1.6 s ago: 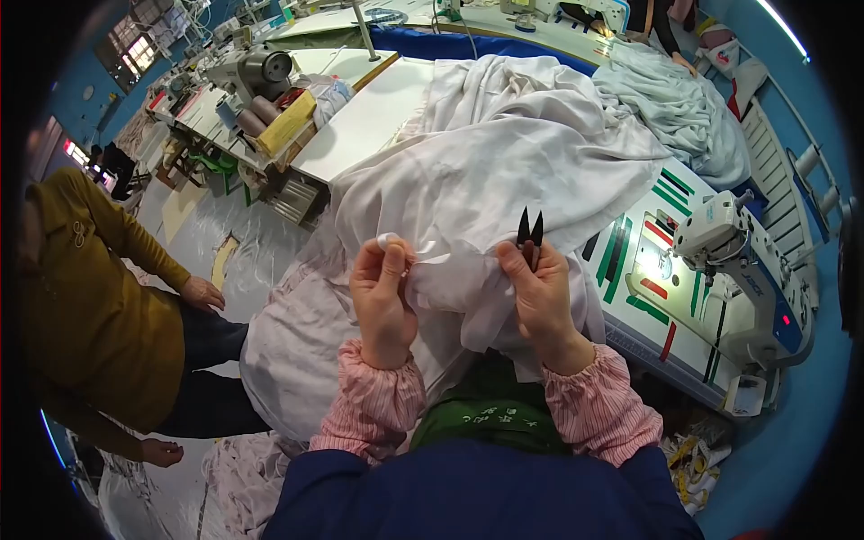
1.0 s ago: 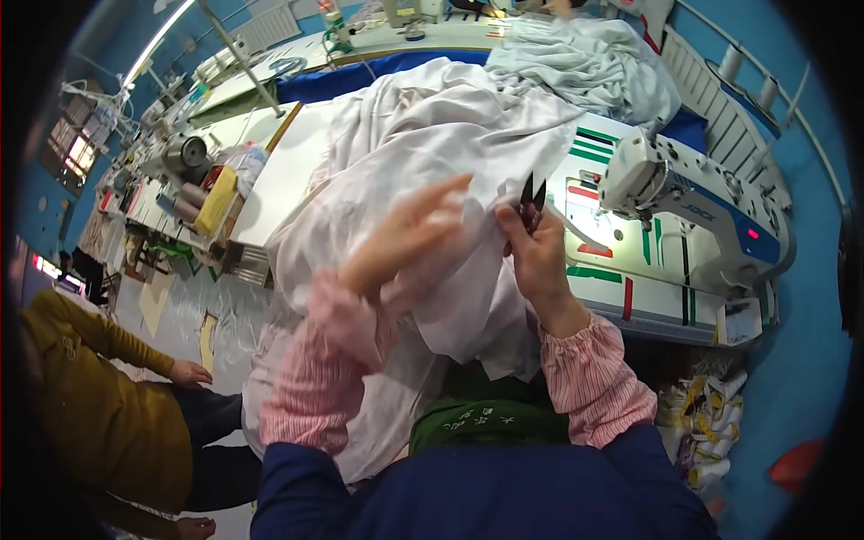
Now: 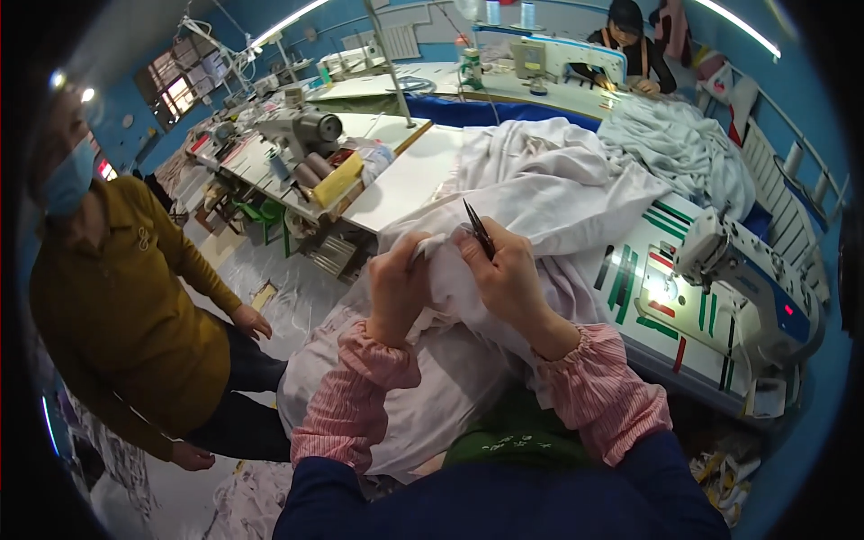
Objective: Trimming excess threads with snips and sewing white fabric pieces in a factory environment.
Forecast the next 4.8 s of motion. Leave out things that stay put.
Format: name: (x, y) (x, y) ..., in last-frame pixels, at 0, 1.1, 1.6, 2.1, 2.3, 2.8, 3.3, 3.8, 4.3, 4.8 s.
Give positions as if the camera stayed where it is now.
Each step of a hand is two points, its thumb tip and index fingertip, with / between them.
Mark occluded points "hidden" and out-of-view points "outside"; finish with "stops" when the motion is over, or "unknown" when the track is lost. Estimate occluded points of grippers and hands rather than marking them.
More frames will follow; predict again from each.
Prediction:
large white fabric piece: (466, 256) (433, 273) (425, 287) (462, 288) (498, 272) (527, 241) (497, 258) (489, 254) (482, 265) (485, 249)
black thread snips: (481, 232) (517, 199) (656, 146) (712, 161) (694, 175) (623, 224) (506, 294) (500, 284) (493, 273) (487, 262)
left hand: (428, 247)/(429, 244) (333, 244)/(341, 262) (201, 307)/(205, 309) (282, 324)/(276, 325) (391, 330)/(362, 313) (432, 299)/(435, 299) (434, 281)/(435, 280) (298, 267)/(299, 269) (438, 311)/(434, 288) (448, 261)/(448, 253)
right hand: (459, 237)/(467, 246) (512, 186)/(519, 216) (642, 141)/(650, 157) (700, 154)/(708, 168) (692, 161)/(695, 174) (632, 188)/(646, 170) (510, 295)/(513, 289) (621, 200)/(620, 199) (568, 244)/(563, 227) (486, 271)/(494, 273)

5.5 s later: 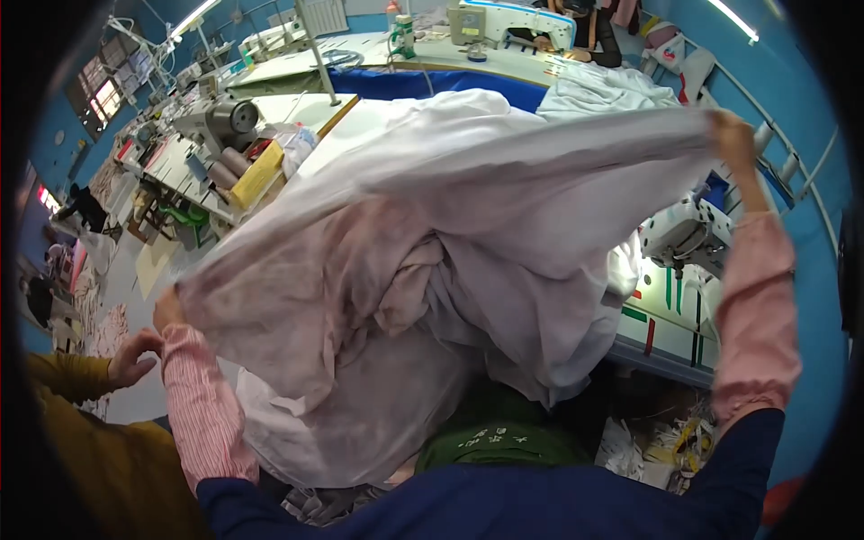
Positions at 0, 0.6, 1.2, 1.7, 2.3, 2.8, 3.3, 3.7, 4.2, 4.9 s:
large white fabric piece: (439, 243) (420, 283) (446, 275) (439, 261) (438, 265) (433, 257) (431, 258) (438, 254) (442, 253) (451, 254)
black thread snips: hidden hidden (512, 363) (656, 163) (638, 166) (472, 277) (508, 284) (510, 285) (569, 252) (561, 259)
left hand: (181, 287)/(184, 284) (412, 357)/(405, 332) (361, 330)/(368, 327) (247, 285)/(246, 289) (433, 287)/(428, 282) (418, 275)/(410, 270) (423, 304)/(410, 305) (431, 305)/(423, 301) (363, 300)/(363, 297) (475, 281)/(482, 278)
right hand: (697, 108)/(700, 118) (507, 306)/(509, 283) (532, 345)/(515, 336) (648, 158)/(659, 164) (627, 166)/(642, 174) (454, 290)/(459, 274) (486, 283)/(499, 284) (472, 282)/(486, 284) (553, 255)/(565, 261) (541, 268)/(545, 283)

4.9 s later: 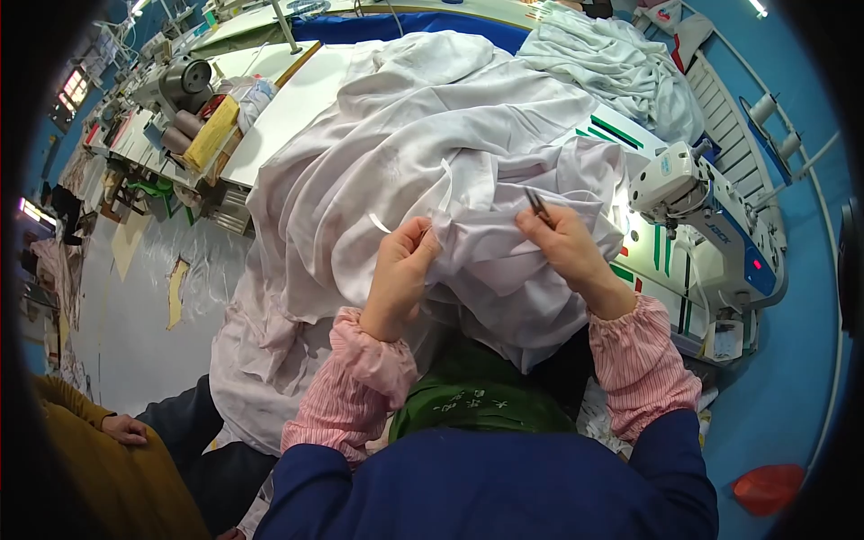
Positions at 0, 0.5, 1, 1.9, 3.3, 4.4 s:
large white fabric piece: (412, 202) (423, 199) (419, 200) (419, 197) (427, 198) (432, 191)
black thread snips: (540, 209) (474, 257) (486, 261) (472, 247) (550, 222) (493, 264)
left hand: (439, 233)/(448, 230) (437, 228)/(453, 230) (447, 231)/(453, 234) (453, 238)/(462, 261) (461, 232)/(467, 232) (460, 237)/(462, 248)
right hand: (517, 218)/(521, 236) (485, 256)/(468, 289) (497, 239)/(471, 274) (475, 253)/(473, 265) (551, 227)/(540, 224) (508, 240)/(479, 278)

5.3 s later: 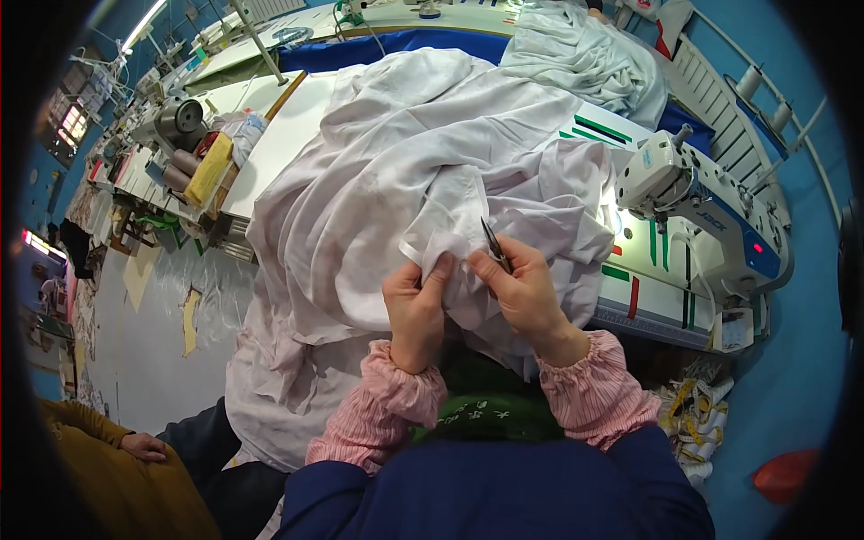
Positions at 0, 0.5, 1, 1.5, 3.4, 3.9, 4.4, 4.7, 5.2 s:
large white fabric piece: (405, 216) (406, 217) (408, 217) (404, 218) (411, 222) (409, 222) (411, 219) (414, 222) (423, 223)
black thread snips: (497, 250) (482, 292) (479, 290) hidden (495, 297) (496, 294) (544, 264) (533, 268) (514, 300)
left hand: (445, 258)/(452, 254) (441, 255)/(452, 250) (443, 254)/(453, 264) (440, 252)/(454, 261) (464, 259)/(475, 271) (469, 263)/(477, 272) (471, 264)/(479, 267) (480, 268)/(484, 267) (480, 263)/(489, 277)
right hand: (472, 255)/(468, 259) (502, 270)/(470, 301) (492, 266)/(462, 303) unknown

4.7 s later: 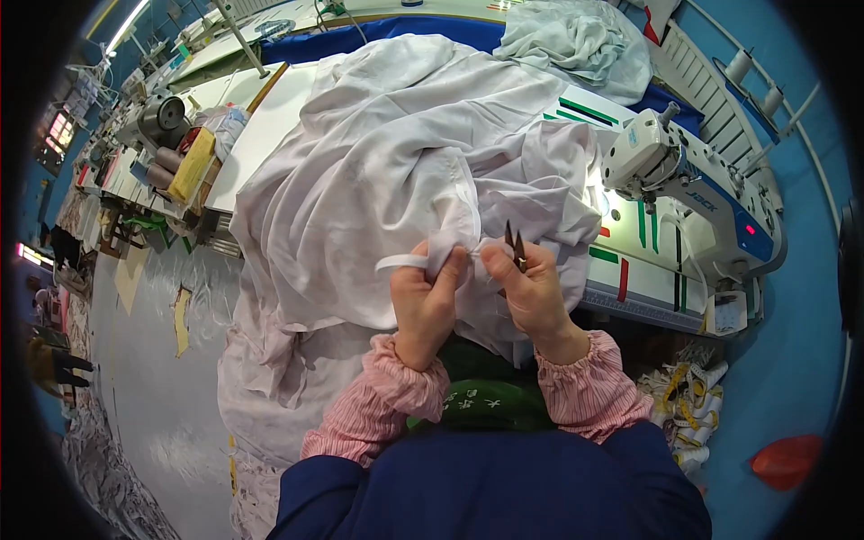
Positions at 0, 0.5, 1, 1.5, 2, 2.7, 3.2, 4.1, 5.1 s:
large white fabric piece: (391, 205) (401, 207) (400, 205) (399, 205) (402, 203) (411, 201) (424, 202) (426, 207) (464, 214)
black thread snips: (516, 250) (497, 283) (494, 281) (495, 276) (508, 256) (526, 265) (543, 264) (572, 263) (626, 306)
left hand: (461, 251)/(465, 249) (461, 245)/(470, 260) (463, 244)/(472, 259) (467, 246)/(478, 256) (482, 251)/(490, 248) (503, 250)/(503, 249) (506, 265)/(508, 261) (462, 292)/(482, 280) (519, 313)/(536, 298)
right hand: (480, 259)/(478, 275) (520, 261)/(481, 294) (505, 260)/(475, 294) (507, 256)/(483, 289) (496, 255)/(503, 261) (533, 250)/(516, 282) (573, 223)/(539, 231) (534, 262)/(529, 254) (603, 297)/(604, 321)

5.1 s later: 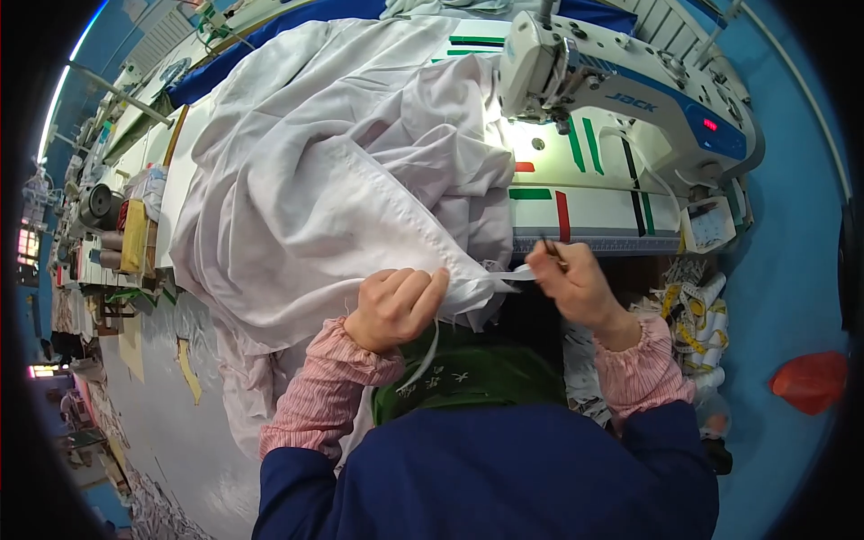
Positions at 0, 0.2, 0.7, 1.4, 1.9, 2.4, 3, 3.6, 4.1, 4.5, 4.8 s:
black thread snips: (555, 255) (568, 244) (553, 242) (562, 257) (569, 268) (553, 327) (504, 304) (499, 299) (497, 297) (495, 295) (532, 291)
left hand: (429, 291)/(441, 271) (439, 288)/(451, 266) (441, 279)/(442, 275) (445, 275)/(443, 272) (459, 290)/(474, 250) (489, 302)/(482, 286) (469, 280)/(470, 277) (470, 279)/(471, 273) (470, 278)/(474, 274) (471, 281)/(471, 270) (466, 274)/(466, 265)
right hand: (520, 252)/(533, 277) (551, 253)/(540, 283) (535, 241)/(534, 265) (442, 335)/(452, 325) (536, 284)/(539, 296) (519, 327)/(541, 321) (526, 288)/(484, 306) (519, 275)/(480, 309) (519, 275)/(479, 305) (507, 283)/(489, 307) (494, 305)/(512, 276)

